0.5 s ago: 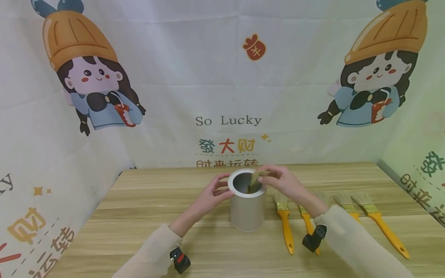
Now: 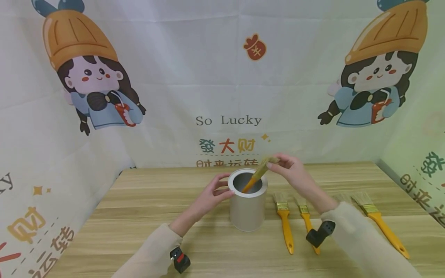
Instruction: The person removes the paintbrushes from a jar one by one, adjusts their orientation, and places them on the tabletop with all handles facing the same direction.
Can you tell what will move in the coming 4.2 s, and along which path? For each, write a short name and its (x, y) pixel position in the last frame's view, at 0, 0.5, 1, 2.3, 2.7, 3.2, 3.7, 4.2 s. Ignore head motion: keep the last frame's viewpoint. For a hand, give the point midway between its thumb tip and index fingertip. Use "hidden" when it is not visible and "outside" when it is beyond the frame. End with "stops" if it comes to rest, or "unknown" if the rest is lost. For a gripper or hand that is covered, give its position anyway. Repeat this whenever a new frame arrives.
paintbrush with orange handle: (255, 178) (263, 169) (279, 154) (328, 165) (339, 173) (361, 179) (383, 189) (401, 203)
right hand: (258, 162) (268, 150) (287, 135) (324, 137) (333, 142) (347, 148) (357, 157) (363, 173)

